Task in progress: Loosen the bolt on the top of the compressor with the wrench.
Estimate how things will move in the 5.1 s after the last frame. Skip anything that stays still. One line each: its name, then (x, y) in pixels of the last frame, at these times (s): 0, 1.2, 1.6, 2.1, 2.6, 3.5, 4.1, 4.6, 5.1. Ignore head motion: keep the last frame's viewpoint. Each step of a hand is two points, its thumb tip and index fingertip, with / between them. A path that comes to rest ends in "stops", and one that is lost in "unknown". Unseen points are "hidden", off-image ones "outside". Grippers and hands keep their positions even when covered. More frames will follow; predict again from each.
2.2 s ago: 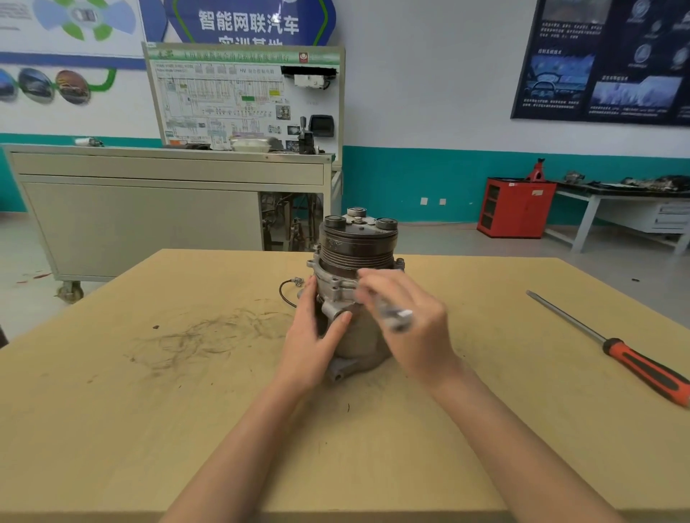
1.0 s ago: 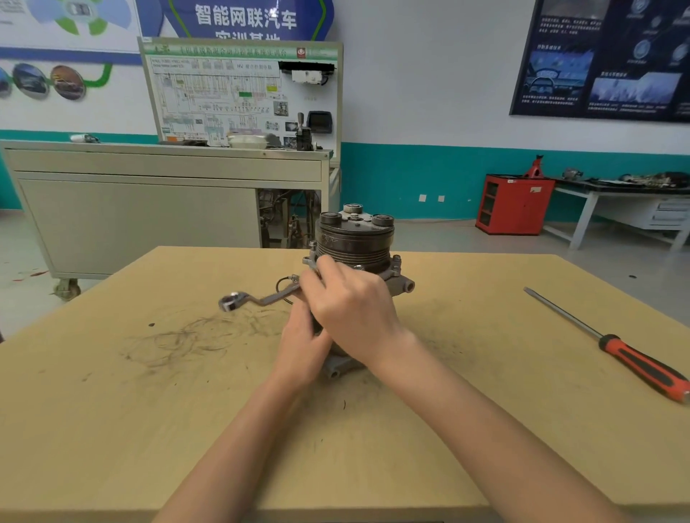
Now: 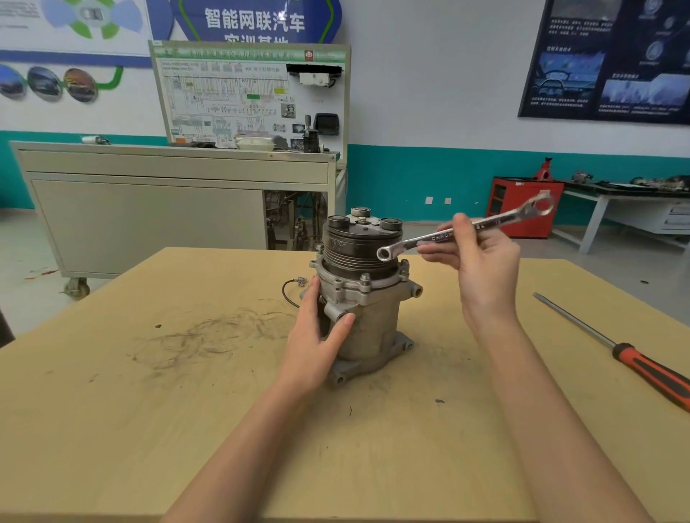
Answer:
silver offset ring wrench: (464, 230) (427, 262) (400, 228) (316, 297) (429, 256) (423, 278) (454, 204) (307, 291) (430, 262)
left hand: (351, 311)/(317, 271) (353, 311)/(317, 271) (352, 311)/(316, 272) (349, 317)/(336, 295) (352, 311)/(316, 271) (352, 313)/(319, 273) (353, 311)/(317, 271) (351, 316)/(339, 293) (352, 311)/(316, 271)
right hand: (453, 216)/(435, 227) (431, 254)/(423, 249) (379, 235)/(383, 240) (331, 286)/(331, 284) (438, 245)/(416, 252) (392, 257)/(375, 268) (422, 206)/(409, 219) (331, 281)/(330, 279) (429, 254)/(409, 259)

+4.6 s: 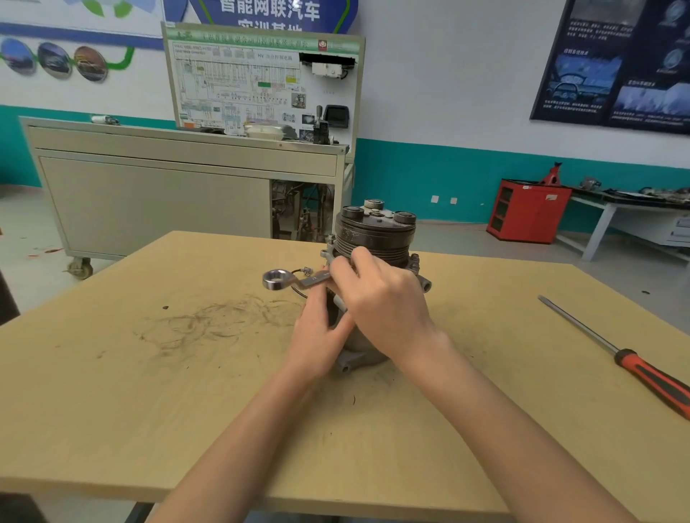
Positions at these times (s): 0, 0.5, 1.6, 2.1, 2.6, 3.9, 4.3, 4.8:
silver offset ring wrench: (319, 278) (441, 257) (330, 286) (459, 238) (396, 268) (401, 219) (339, 262) (327, 276)
left hand: (360, 306)/(348, 283) (361, 301)/(326, 261) (361, 302)/(350, 276) (361, 301)/(327, 261) (361, 301)/(326, 262) (362, 301)/(327, 261) (363, 301)/(340, 269) (357, 305)/(348, 286)
right hand: (343, 270)/(343, 268) (441, 249)/(421, 253) (343, 268)/(350, 269) (463, 224)/(440, 232) (361, 261)/(381, 256) (370, 222)/(384, 237) (342, 254)/(358, 259) (344, 258)/(350, 267)

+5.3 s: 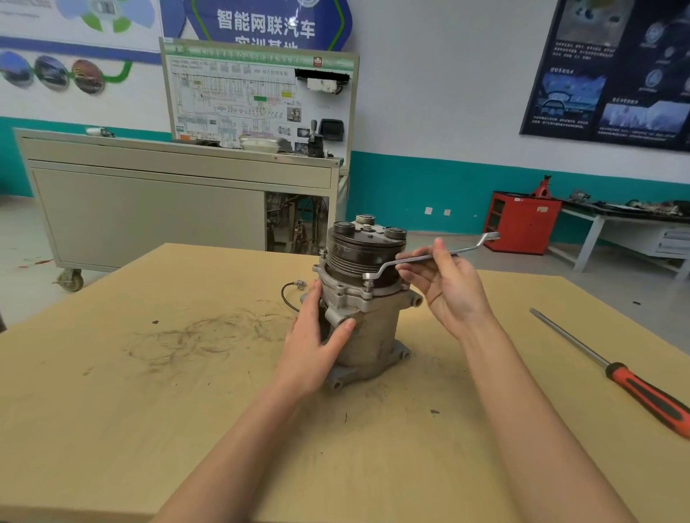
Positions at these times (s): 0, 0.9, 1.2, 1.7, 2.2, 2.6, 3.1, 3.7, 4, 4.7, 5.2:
silver offset ring wrench: (431, 256) (316, 295) (447, 269) (442, 227) (304, 297) (444, 279) (463, 241) (299, 302) (317, 294) (448, 243) (374, 265)
left hand: (354, 316)/(319, 275) (353, 317)/(338, 293) (354, 317)/(320, 276) (354, 315)/(320, 275) (350, 320)/(342, 305) (352, 316)/(320, 276) (354, 316)/(320, 275) (341, 332)/(347, 328) (351, 322)/(343, 301) (353, 315)/(319, 275) (354, 316)/(320, 276)
right hand: (432, 238)/(413, 252) (337, 284)/(339, 283) (432, 263)/(432, 261) (412, 231)/(417, 233) (323, 291)/(324, 289) (418, 271)/(428, 261) (456, 223)/(440, 235) (327, 287)/(315, 298) (335, 287)/(333, 285) (456, 226)/(437, 240) (364, 265)/(370, 275)

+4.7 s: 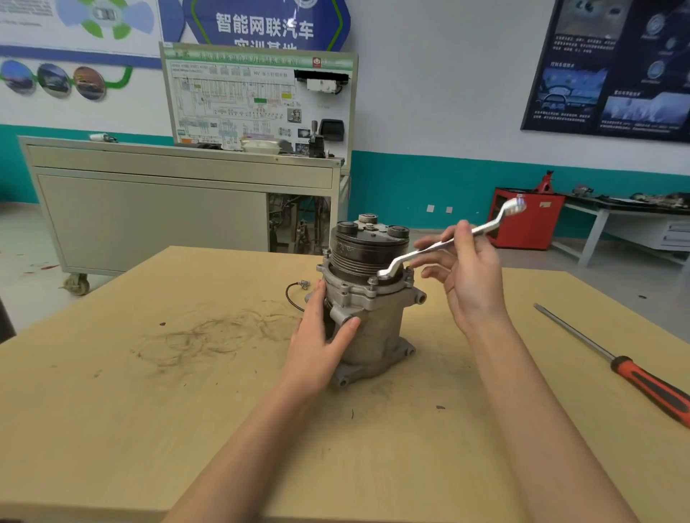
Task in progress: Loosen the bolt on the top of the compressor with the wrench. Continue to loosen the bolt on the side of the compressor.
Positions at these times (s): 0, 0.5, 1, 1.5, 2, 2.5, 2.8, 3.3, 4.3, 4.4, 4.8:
silver offset ring wrench: (451, 240) (377, 263) (479, 322) (465, 345) (440, 230) (341, 275) (290, 296) (291, 282) (426, 247) (439, 231) (298, 286)
metal compressor with pulley: (365, 300) (365, 301) (364, 299) (351, 299) stops
small dark bolt: (372, 284) (374, 282) (473, 350) (470, 374) (462, 386) stops
left hand: (358, 313)/(323, 275) (359, 314)/(324, 275) (345, 309)/(310, 265) (301, 288)/(284, 267) (307, 292)/(304, 279) (314, 295)/(309, 281) (318, 310)/(316, 295) (313, 309)/(310, 298) (314, 292)/(310, 279) stops
right hand: (458, 223)/(439, 237) (367, 263)/(373, 273) (467, 337)/(473, 336) (462, 362)/(472, 354) (425, 228)/(411, 236) (347, 284)/(347, 277) (302, 300)/(298, 297) (316, 283)/(312, 281) (427, 237)/(413, 245) (430, 222)/(415, 234) (319, 280)/(318, 283)

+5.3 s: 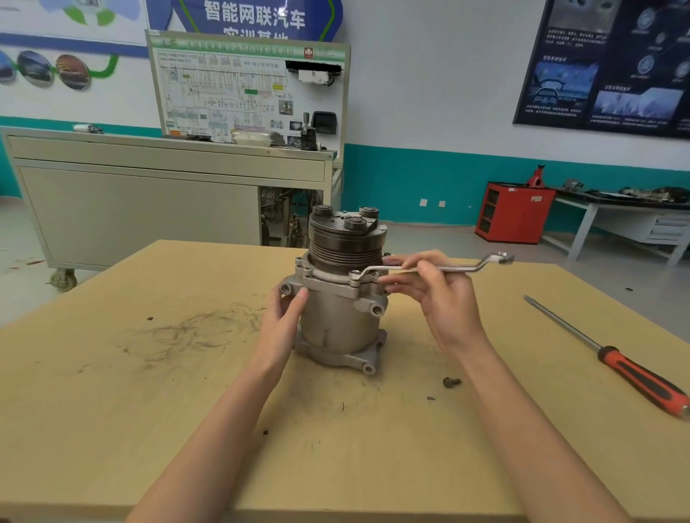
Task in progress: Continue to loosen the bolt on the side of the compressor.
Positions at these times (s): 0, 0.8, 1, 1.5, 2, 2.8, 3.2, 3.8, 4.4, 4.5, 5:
silver offset ring wrench: (429, 269) (325, 226) (278, 277) (429, 266) (433, 219) (382, 284) (401, 251) (313, 274) (407, 253) (408, 246) (342, 233)
left hand: (304, 287)/(298, 273) (305, 287)/(303, 274) (305, 294)/(303, 279) (303, 287)/(299, 273) (303, 286)/(299, 273) (305, 288)/(303, 275) (307, 288)/(299, 273) (355, 311)/(295, 269) (347, 316)/(293, 264) stops
right hand: (414, 260)/(398, 267) (322, 239)/(334, 240) (299, 275)/(295, 279) (425, 257)/(418, 256) (429, 205)/(419, 216) (360, 273)/(355, 274) (406, 243)/(396, 245) (321, 264)/(329, 271) (410, 244)/(399, 249) (418, 233)/(401, 243) (328, 244)/(346, 251)

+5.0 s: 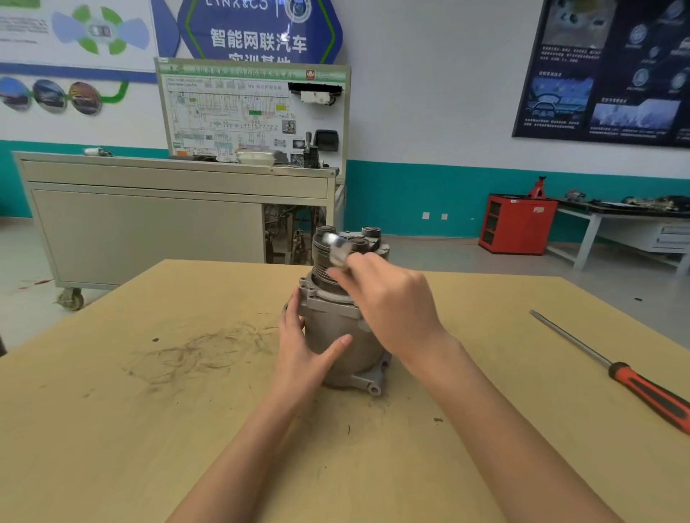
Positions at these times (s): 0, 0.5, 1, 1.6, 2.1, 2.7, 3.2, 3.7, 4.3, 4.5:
silver offset ring wrench: (345, 254) (320, 316) (403, 274) (380, 275) (303, 302) (404, 268) (335, 250) (300, 295) (412, 269) (441, 242)
left hand: (349, 334)/(297, 284) (344, 333)/(308, 296) (344, 329)/(299, 284) (343, 327)/(299, 284) (340, 329)/(313, 297) (349, 330)/(300, 285) (349, 330)/(300, 284) (344, 331)/(313, 294) (349, 331)/(291, 282) (349, 333)/(290, 282)
right hand: (330, 266)/(349, 272) (322, 295)/(334, 303) (407, 262)/(396, 267) (352, 273)/(373, 281) (316, 294)/(323, 299) (406, 258)/(397, 262) (333, 267)/(345, 266) (316, 289)/(319, 294) (418, 258)/(408, 263) (427, 230)/(419, 244)

